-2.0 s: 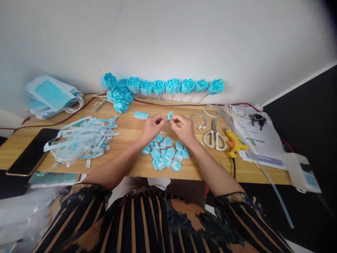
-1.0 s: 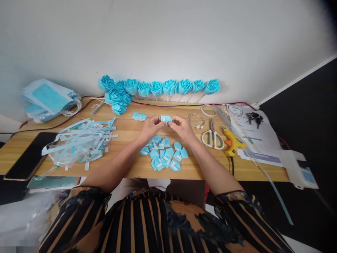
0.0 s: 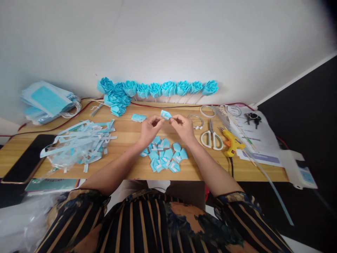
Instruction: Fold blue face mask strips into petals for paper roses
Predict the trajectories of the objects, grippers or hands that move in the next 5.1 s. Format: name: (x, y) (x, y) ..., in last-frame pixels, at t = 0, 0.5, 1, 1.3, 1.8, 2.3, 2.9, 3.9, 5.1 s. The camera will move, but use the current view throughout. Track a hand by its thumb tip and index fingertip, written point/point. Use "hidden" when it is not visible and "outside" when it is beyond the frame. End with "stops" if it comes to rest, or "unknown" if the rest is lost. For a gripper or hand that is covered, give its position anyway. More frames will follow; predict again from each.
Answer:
left hand: (164, 119)/(162, 123) (165, 122)/(165, 122) (163, 122)/(164, 123) (163, 121)/(164, 123) (140, 103)/(140, 106) (88, 121)/(90, 128) (100, 121)/(95, 122) (162, 117)/(157, 122) (162, 124)/(162, 123)

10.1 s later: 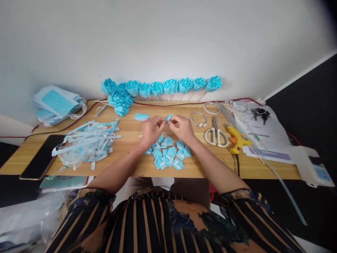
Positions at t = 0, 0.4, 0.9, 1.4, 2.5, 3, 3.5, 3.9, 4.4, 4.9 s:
folded blue mask petal: (169, 118) (169, 118) (169, 115) (166, 118) (166, 122) (170, 124) (168, 126) (168, 129) (165, 131) (165, 131)
strip of joined blue petals: (142, 117) (142, 117) (142, 117) (142, 117) (142, 117) (142, 117) (143, 119) (154, 126) (156, 128) (156, 129)
left hand: (163, 123)/(165, 123) (164, 122)/(165, 124) (104, 111)/(105, 113) (89, 128)/(89, 128) (166, 128)/(162, 131) (143, 112)/(144, 114) (144, 115)/(143, 117) (157, 121)/(155, 120) (158, 124)/(163, 118) (159, 125)/(165, 118)

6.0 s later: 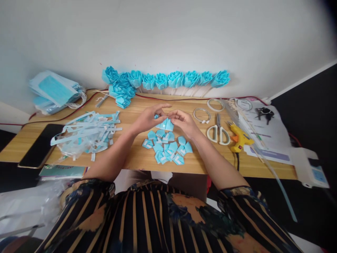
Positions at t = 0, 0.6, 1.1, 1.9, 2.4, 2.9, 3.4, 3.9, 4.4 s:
folded blue mask petal: (169, 125) (176, 114) (176, 114) (174, 116) (175, 115) (174, 118) (174, 119) (176, 122) (178, 123)
strip of joined blue petals: (162, 123) (169, 108) (169, 106) (168, 108) (169, 108) (169, 110) (168, 110) (171, 113) (172, 113)
left hand: (167, 118)/(172, 106) (178, 119)/(173, 119) (176, 117)/(170, 121) (172, 117)/(166, 122) (173, 117)/(166, 120) (171, 119)/(166, 122) (171, 118)/(165, 122) (174, 121)/(168, 124) (171, 119)/(166, 121)
right hand: (170, 120)/(168, 116) (180, 110)/(179, 106) (180, 110)/(179, 106) (173, 114)/(172, 103) (173, 115)/(171, 104) stops

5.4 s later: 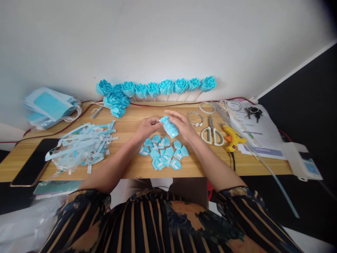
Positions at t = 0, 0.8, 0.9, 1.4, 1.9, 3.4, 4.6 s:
folded blue mask petal: (174, 133) (172, 126) (173, 128) (175, 136) (176, 137) (174, 131) (171, 124)
strip of joined blue petals: (167, 124) (164, 118) (165, 120) (169, 129) (170, 129) (167, 123) (162, 117)

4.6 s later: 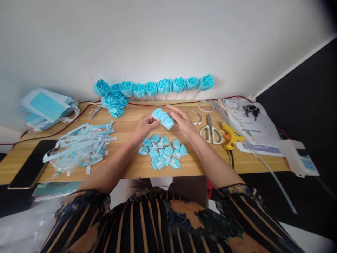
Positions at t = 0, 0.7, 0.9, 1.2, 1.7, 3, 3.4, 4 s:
folded blue mask petal: (170, 123) (167, 124) (166, 120) (163, 117) (163, 116) (148, 120) stops
strip of joined blue petals: (161, 116) (159, 116) (156, 114) (153, 111) (153, 111) (140, 120) stops
left hand: (163, 121)/(157, 125) (167, 125)/(160, 126) (163, 122)/(156, 125) (159, 118)/(154, 123) (160, 117)/(153, 123) (136, 105)/(138, 111) unknown
right hand: (170, 113)/(166, 107) (166, 118)/(164, 110) (170, 114)/(165, 108) (168, 116)/(164, 109) (163, 122)/(160, 113) (182, 136)/(178, 130) (190, 151)/(186, 145) (191, 152)/(186, 147)

